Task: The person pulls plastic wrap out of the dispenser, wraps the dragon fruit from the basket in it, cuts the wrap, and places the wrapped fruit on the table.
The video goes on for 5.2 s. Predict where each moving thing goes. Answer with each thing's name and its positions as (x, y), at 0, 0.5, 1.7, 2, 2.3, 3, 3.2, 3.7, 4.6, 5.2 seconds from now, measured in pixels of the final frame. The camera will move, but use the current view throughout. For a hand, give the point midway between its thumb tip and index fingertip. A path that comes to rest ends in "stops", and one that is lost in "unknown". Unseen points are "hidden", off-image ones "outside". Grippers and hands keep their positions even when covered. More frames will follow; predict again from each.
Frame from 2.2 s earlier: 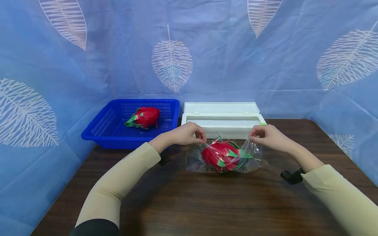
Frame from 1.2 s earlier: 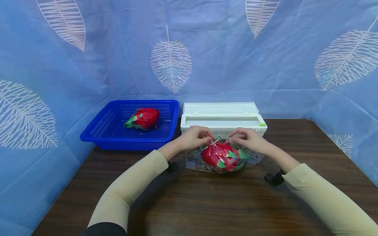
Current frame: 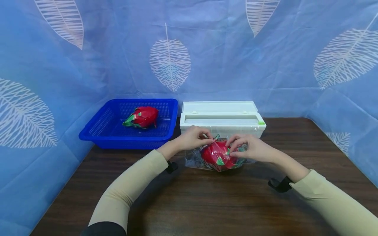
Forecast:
red dragon fruit: (221, 155) (221, 155) (221, 155) (222, 153) (221, 152) (221, 146) (220, 145) (219, 145) (221, 146) (222, 146)
clear plastic wrap: (222, 153) (223, 153) (222, 153) (222, 152) (222, 151) (222, 146) (221, 145) (221, 145) (223, 145) (224, 145)
right hand: (234, 156) (233, 147) (234, 148) (233, 147) (237, 142) (234, 144) (232, 143) (231, 142) (243, 141) (265, 152)

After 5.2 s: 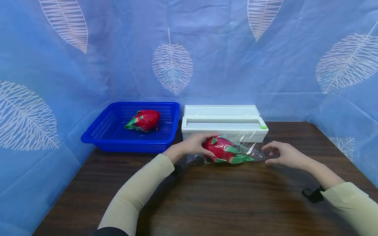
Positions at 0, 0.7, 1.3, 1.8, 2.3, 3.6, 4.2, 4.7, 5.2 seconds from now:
left hand: (222, 144) (222, 145) (221, 144) (221, 144) (218, 141) (200, 158) (209, 152) (216, 145) (218, 147)
right hand: (268, 156) (259, 154) (251, 152) (251, 154) (242, 140) (233, 144) stops

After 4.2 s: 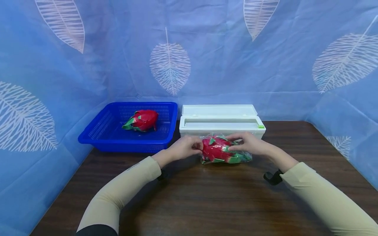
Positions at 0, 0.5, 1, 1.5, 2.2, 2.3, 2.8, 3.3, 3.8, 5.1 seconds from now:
left hand: (207, 151) (214, 145) (216, 146) (216, 147) (216, 124) (219, 117) (233, 116) (235, 119) (247, 119) (263, 123)
right hand: (231, 144) (231, 143) (232, 144) (233, 144) (252, 126) (255, 122) (257, 120) (260, 123) stops

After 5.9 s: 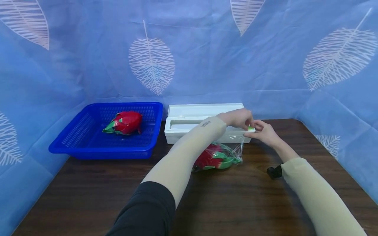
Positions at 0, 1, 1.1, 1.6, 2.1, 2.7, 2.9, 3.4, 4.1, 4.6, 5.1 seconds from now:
green slide cutter: (251, 128) (230, 128) (226, 128) (211, 128) (196, 128) (190, 129) (188, 129) (186, 129) (169, 129) stops
left hand: (256, 129) (235, 129) (231, 129) (216, 128) (201, 128) (195, 129) (193, 129) (191, 130) (174, 128) (180, 130) (180, 129)

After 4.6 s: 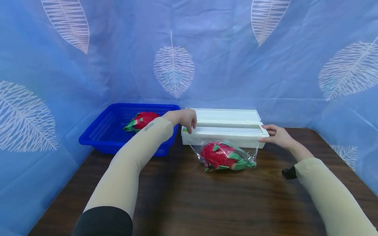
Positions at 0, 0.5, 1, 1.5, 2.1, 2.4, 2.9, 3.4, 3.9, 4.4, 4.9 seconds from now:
left hand: (197, 131) (196, 131) (197, 134) (201, 143) (202, 134) (208, 138) (216, 143) (216, 150) (217, 144) (225, 146) (228, 149)
right hand: (265, 133) (264, 132) (262, 135) (262, 136) (262, 136) (263, 138) (251, 147) (242, 152) (244, 143) (237, 146) (237, 148)

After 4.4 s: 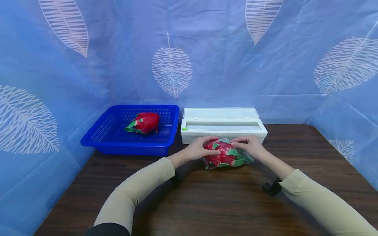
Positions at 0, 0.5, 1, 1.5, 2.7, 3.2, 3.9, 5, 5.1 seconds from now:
left hand: (224, 144) (227, 146) (225, 143) (222, 141) (209, 151) (213, 149) (218, 149) stops
right hand: (236, 143) (236, 145) (241, 147) (238, 151) (238, 151) (237, 150) (237, 146) (249, 157) (250, 156)

